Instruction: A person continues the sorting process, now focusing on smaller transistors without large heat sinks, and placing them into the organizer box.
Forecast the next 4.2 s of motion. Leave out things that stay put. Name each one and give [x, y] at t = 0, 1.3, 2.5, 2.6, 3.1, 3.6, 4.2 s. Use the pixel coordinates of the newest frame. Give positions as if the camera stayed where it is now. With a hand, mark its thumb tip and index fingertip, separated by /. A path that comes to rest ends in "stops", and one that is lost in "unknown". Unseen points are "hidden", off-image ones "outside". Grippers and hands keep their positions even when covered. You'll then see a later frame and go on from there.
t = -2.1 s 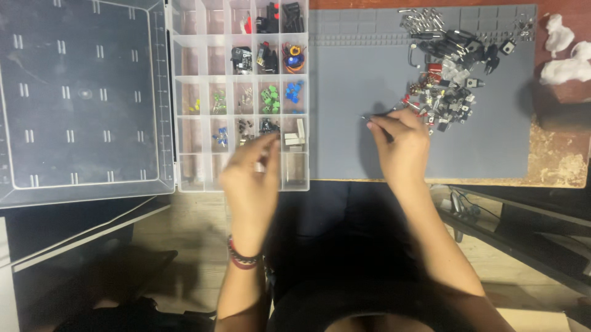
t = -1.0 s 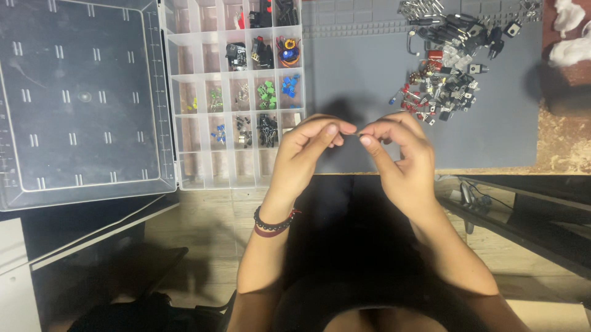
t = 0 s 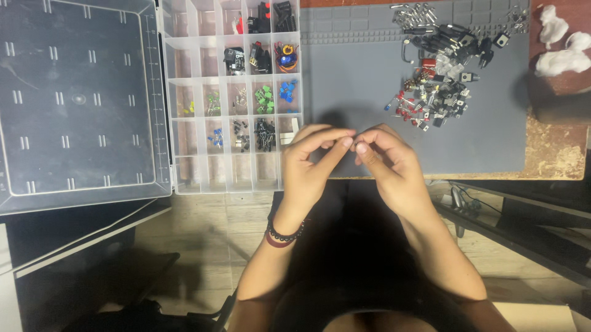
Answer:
small blue LED: [355, 141] [331, 149] [217, 133] [217, 134] [215, 132] hidden hidden
left hand: [350, 142]/[352, 132] [326, 153]/[323, 143] [215, 144]/[214, 139] [214, 145]/[214, 138] [211, 141]/[209, 136] [216, 140]/[204, 128] [248, 146]/[244, 145]
right hand: [361, 142]/[354, 151] [338, 155]/[327, 164] [373, 135]/[374, 142] [385, 133]/[392, 134] [396, 117]/[402, 112] [392, 113]/[389, 99] [397, 102]/[397, 97]

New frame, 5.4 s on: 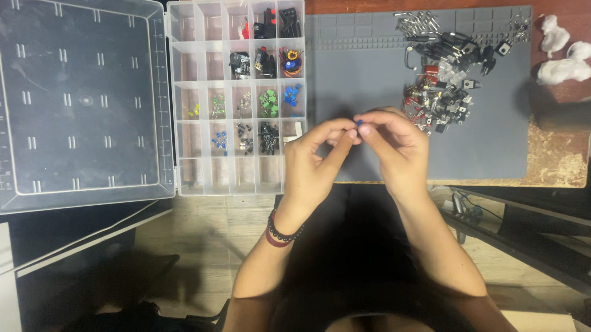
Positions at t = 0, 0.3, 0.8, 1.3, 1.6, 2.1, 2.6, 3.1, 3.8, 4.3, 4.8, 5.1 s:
small blue LED: [358, 124] [360, 128] [368, 128] [367, 123] [377, 119] [363, 132] [359, 131] [351, 128] [330, 124] [210, 133] [220, 129] [221, 129]
left hand: [356, 131]/[358, 126] [356, 133]/[361, 128] [359, 137]/[365, 133] [354, 137]/[355, 130] [349, 139]/[346, 122] [366, 139]/[368, 125] [358, 133]/[358, 125] [347, 129]/[347, 120] [341, 134]/[340, 125] [213, 139]/[209, 141] [220, 131]/[215, 134] [219, 131]/[214, 131]
right hand: [359, 124]/[358, 118] [363, 127]/[364, 120] [374, 122]/[370, 123] [361, 133]/[362, 119] [364, 130]/[367, 123] [351, 138]/[355, 129] [351, 144]/[348, 139] [351, 144]/[348, 139] [344, 150]/[341, 155] [404, 123]/[408, 121] [444, 114]/[443, 113] [419, 127]/[421, 118]

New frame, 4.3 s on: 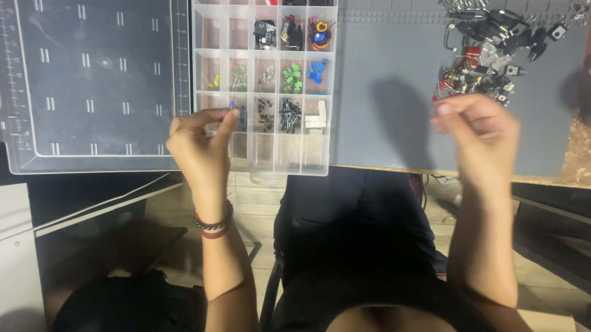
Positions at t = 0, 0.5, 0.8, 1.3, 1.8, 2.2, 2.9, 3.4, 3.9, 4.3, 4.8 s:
small red LED: hidden hidden hidden hidden [450, 102] [452, 111] [392, 138] [393, 139] [396, 136] [376, 136] [367, 137]
left hand: [235, 112]/[231, 114] [241, 105]/[235, 108] [241, 105]/[236, 105] [272, 118]/[267, 119] [327, 132]/[328, 125] [335, 135]/[337, 129] [391, 136]/[384, 118] [390, 138]/[390, 130] [391, 146]/[394, 132] [368, 133]/[375, 129] [359, 134]/[364, 132]
right hand: [440, 108]/[444, 107] [484, 102]/[483, 100] [452, 115]/[457, 105] [450, 107]/[454, 106] [460, 104]/[456, 101] [455, 100]/[463, 97] [392, 143]/[401, 135] [392, 142]/[412, 142] [398, 136]/[397, 124] [379, 138]/[374, 135] [376, 138]/[372, 138]

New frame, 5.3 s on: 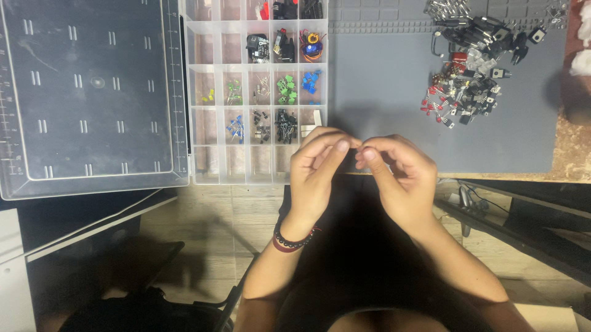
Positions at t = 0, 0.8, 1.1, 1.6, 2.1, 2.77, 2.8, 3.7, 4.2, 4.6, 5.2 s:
small red LED: [358, 146] [362, 151] [319, 147] [198, 121] hidden hidden hidden hidden hidden hidden hidden
small red LED: hidden hidden hidden hidden hidden [435, 109] [435, 109] [388, 143] [377, 149] [384, 154] [381, 158]
left hand: [347, 141]/[358, 140] [355, 154]/[361, 147] [308, 141]/[313, 143] [199, 125]/[196, 124] [209, 129]/[204, 129] [258, 131]/[255, 132] [265, 131]/[262, 132] [384, 147]/[383, 134] [376, 149]/[374, 141] [378, 154]/[379, 148] [367, 151]/[374, 150]
right hand: [366, 148]/[361, 148] [365, 153]/[357, 161] [339, 167]/[335, 178] [352, 158]/[350, 160] [401, 140]/[402, 135] [442, 112]/[443, 106] [443, 112]/[442, 106] [382, 149]/[387, 141] [371, 158]/[368, 152] [378, 157]/[372, 156] [385, 159]/[378, 158]

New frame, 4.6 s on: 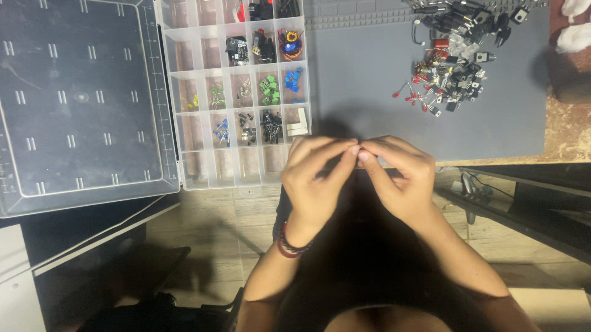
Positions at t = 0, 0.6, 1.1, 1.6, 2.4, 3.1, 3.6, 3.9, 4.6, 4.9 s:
small red LED: [360, 148] [356, 151] [346, 155] [322, 157] [196, 123] stops
small red LED: hidden hidden hidden hidden hidden [409, 98] [409, 98] [412, 97] [363, 119] [348, 117]
left hand: [356, 147]/[355, 142] [345, 145]/[352, 144] [343, 151]/[340, 145] [316, 157]/[313, 157] [193, 135]/[199, 130] [299, 154]/[302, 146] [394, 143]/[395, 131] [389, 134]/[390, 118] [358, 121]/[360, 115] [346, 119]/[349, 114]
right hand: [357, 150]/[351, 150] [363, 152]/[355, 151] [349, 158]/[344, 156] [327, 159]/[321, 158] [366, 140]/[365, 126] [425, 112]/[428, 98] [418, 101]/[418, 99] [418, 98]/[417, 99] [371, 116]/[372, 117] [391, 106]/[390, 109]

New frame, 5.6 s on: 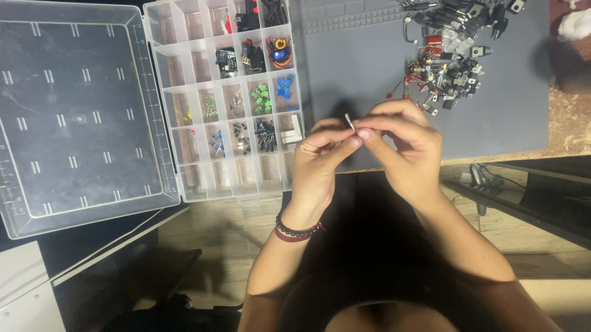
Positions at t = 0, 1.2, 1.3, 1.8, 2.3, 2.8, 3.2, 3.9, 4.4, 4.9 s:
small red LED: [356, 132] [363, 133] [363, 134] [363, 139] [353, 153] [235, 166] [172, 149] [204, 156] stops
small red LED: [389, 95] [389, 95] [389, 95] [389, 95] [389, 95] [389, 95] [389, 95] [389, 95] [368, 95] [349, 124]
left hand: [359, 140]/[353, 126] [363, 135]/[361, 126] [362, 135]/[358, 126] [360, 135]/[354, 127] [342, 151]/[352, 151] [234, 158]/[239, 161] [178, 148]/[181, 145] [188, 146]/[186, 144] [274, 136]/[273, 130] [357, 138]/[356, 129]
right hand: [359, 128]/[358, 120] [368, 132]/[358, 143] [368, 133]/[360, 146] [369, 140]/[360, 153] [362, 155]/[353, 166] [339, 164]/[351, 185] [377, 132]/[377, 159] [404, 106]/[408, 93] [369, 97]/[372, 91] [350, 127]/[344, 118]

